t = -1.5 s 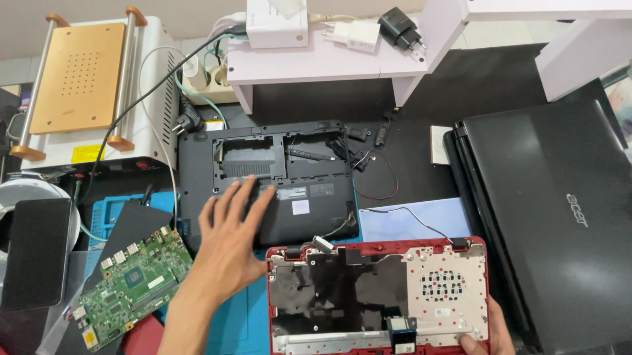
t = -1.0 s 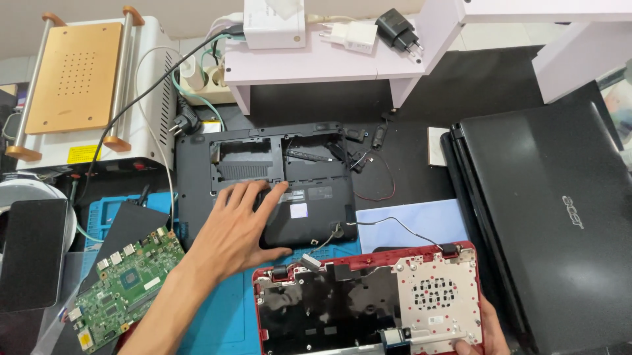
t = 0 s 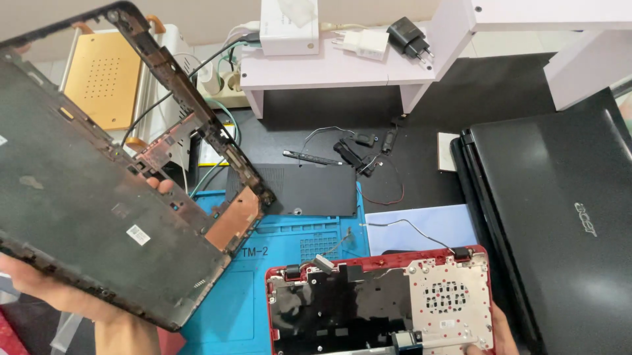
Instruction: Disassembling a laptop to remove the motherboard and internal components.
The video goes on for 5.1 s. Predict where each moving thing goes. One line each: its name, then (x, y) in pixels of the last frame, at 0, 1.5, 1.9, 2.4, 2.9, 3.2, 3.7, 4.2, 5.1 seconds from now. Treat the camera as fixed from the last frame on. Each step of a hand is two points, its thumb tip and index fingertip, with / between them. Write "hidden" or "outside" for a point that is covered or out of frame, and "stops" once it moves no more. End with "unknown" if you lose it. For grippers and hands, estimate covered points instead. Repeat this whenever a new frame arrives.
black laptop bottom case: (114, 173) (262, 190) stops
red laptop palmrest assembly: (381, 323) (377, 328) (380, 324) (327, 298) (308, 283) (305, 285) (280, 285) stops
green motherboard: (146, 279) (146, 279) (164, 270) (167, 309) (220, 292) (214, 306) (262, 327) (319, 281) (314, 264)
flat black laptop battery: (144, 237) (144, 237) (144, 237) (144, 237) (144, 237) (144, 237) (144, 237) (95, 293) (140, 280)
left hand: (9, 272)/(92, 177) (206, 247)/(205, 248) (182, 311)/(147, 241) (207, 339)/(152, 251) (259, 326)/(227, 238) (270, 343)/(232, 242) outside/(278, 269) (153, 294)/(77, 253) (199, 280)/(149, 249)
right hand: (469, 340)/(480, 297) (465, 342)/(475, 302) (468, 339)/(479, 299) (414, 304)/(422, 262) (384, 292)/(399, 253) (383, 285)/(402, 251) (390, 288)/(361, 266) (368, 260)/(368, 250) (371, 245)/(362, 229)

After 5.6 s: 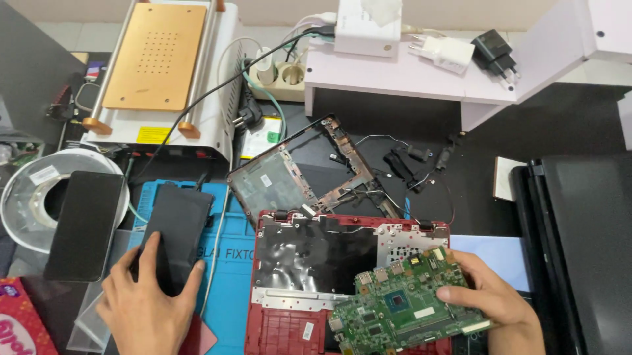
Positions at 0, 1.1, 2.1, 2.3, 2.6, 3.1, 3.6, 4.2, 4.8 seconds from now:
black laptop bottom case: (311, 182) (308, 198) (317, 177) (324, 174) stops
green motherboard: (407, 304) (436, 310) (435, 315) (437, 317) (426, 308) (428, 306) (411, 278) (400, 240) (380, 270)
flat black laptop battery: (170, 256) (190, 244) (190, 244) (190, 244) (174, 261) (110, 266) (161, 272) (182, 262) (184, 227)
left hand: (199, 269)/(153, 236) (236, 238)/(237, 217) (247, 243)/(252, 226) (193, 239)/(181, 223) (197, 286)/(143, 239) (118, 283)/(105, 244) (185, 298)/(142, 258) (212, 287)/(173, 250) (265, 206)/(221, 178)
right hand: (446, 285)/(441, 259) (467, 300)/(411, 243) (464, 309)/(414, 267) (461, 306)/(417, 270) (455, 298)/(421, 258) (453, 290)/(427, 250) (442, 275)/(427, 225) (436, 258)/(433, 204) (423, 283)/(410, 227)

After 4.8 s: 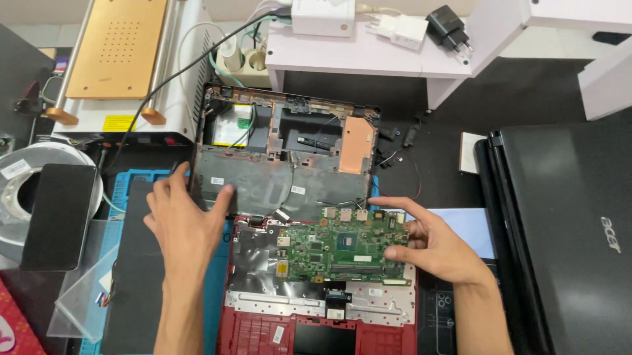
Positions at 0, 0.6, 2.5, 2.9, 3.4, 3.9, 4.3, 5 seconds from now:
black laptop bottom case: (284, 158) (275, 160) hidden (185, 246) stops
green motherboard: (344, 247) (341, 258) (371, 260) (396, 265) (398, 269) (404, 271) (450, 221) (441, 186)
black vented cover panel: (303, 169) (303, 169) (303, 169) (321, 171) (318, 160) (303, 177) stops
black speaker set with red wire: (376, 148) (376, 148) (376, 148) (376, 148) (376, 148) (385, 151) (383, 116) (171, 99)
left hand: (230, 191)/(183, 165) (195, 189)/(178, 178) unknown
right hand: (384, 256)/(374, 203) (385, 264)/(369, 214) (410, 253)/(395, 222) (432, 254)/(415, 226) (434, 259)/(415, 237) (445, 260)/(424, 236) (523, 216)/(501, 183) (502, 183)/(483, 172)

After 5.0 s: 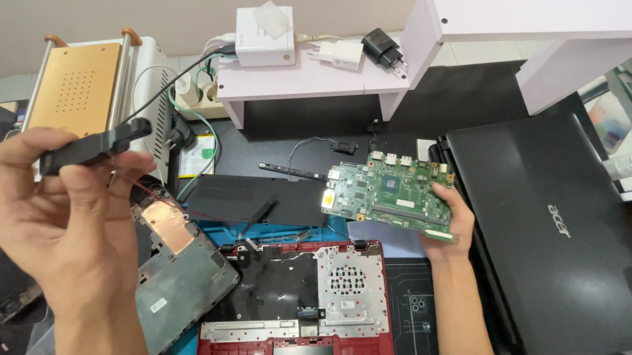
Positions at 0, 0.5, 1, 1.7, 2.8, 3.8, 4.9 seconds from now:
black laptop bottom case: (148, 281) (148, 281) (148, 281) (148, 281) (96, 299) (100, 285) (100, 285)
green motherboard: (390, 194) (372, 182) (367, 181) (368, 181) (368, 181) (368, 181) (366, 203)
black speaker set with red wire: (97, 148) (72, 206) (299, 263) (316, 262) (402, 221) hidden hidden
left hand: (85, 175)/(74, 159) (31, 246)/(39, 218) (287, 281)/(287, 259) (309, 273)/(313, 248) (221, 297)/(219, 266) (338, 269)/(347, 244) (264, 241)/(271, 208)
right hand: (438, 186)/(422, 177) (401, 185)/(400, 177) (395, 192)/(422, 173) (330, 281)/(319, 258) (413, 236)/(400, 218) (405, 209)/(418, 190) (409, 214)/(434, 191)

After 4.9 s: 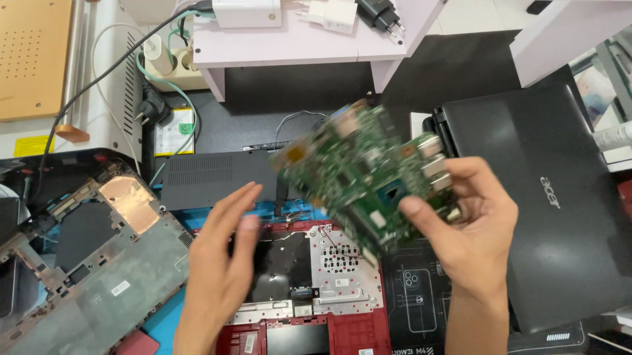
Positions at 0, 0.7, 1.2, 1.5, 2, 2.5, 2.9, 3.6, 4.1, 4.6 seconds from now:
black laptop bottom case: (84, 266) (84, 266) (84, 266) (84, 266) (84, 266) (84, 266) (31, 297) (56, 278) (48, 275) (48, 275)
green motherboard: (363, 182) (255, 276) (190, 295) (207, 293) (233, 294) (317, 248) (327, 219) (386, 177) (352, 213) (282, 249)
left hand: (253, 226)/(258, 190) (182, 302)/(191, 288) (111, 340)/(121, 329) (126, 333)/(137, 322) (151, 331)/(163, 317) (158, 329)/(128, 296) outside (81, 340)/(76, 331) (218, 272)/(218, 256) (219, 264)/(217, 238)
right hand: (408, 193)/(436, 168) (323, 220)/(314, 203) (324, 244)/(315, 226) (327, 234)/(316, 224) (318, 244)/(310, 216) (348, 231)/(337, 220) (363, 201)/(353, 188) (437, 167)/(425, 157) (400, 182)/(387, 177) (323, 235)/(310, 218)

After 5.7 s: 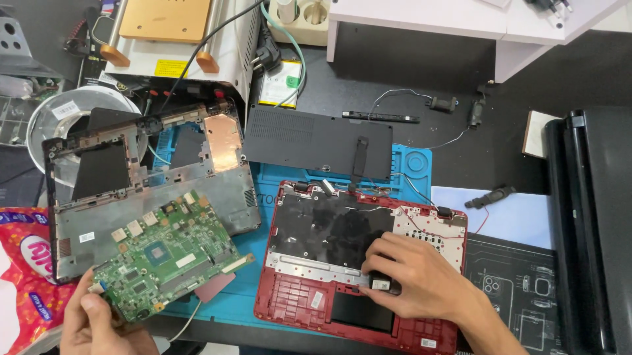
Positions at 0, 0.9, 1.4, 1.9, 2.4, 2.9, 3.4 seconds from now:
green motherboard: (166, 258) (312, 262) (328, 288) (321, 308) (336, 274) (395, 292) (441, 285)
black speaker set with red wire: (490, 197) (490, 197) (490, 197) (490, 197) (518, 216) (524, 218) (550, 195)
left hand: (86, 294)/(94, 272) (241, 250)/(245, 231) (264, 258)/(271, 238) (255, 266)/(263, 255) (304, 247)/(295, 224) (371, 258)/(357, 225) (427, 243)/(406, 211)
right hand: (367, 293)/(372, 273) (377, 275)/(376, 237) (381, 282)/(367, 256) (384, 316)/(376, 307) (469, 213)/(465, 203) (500, 235)/(491, 214) (527, 196)/(522, 183)

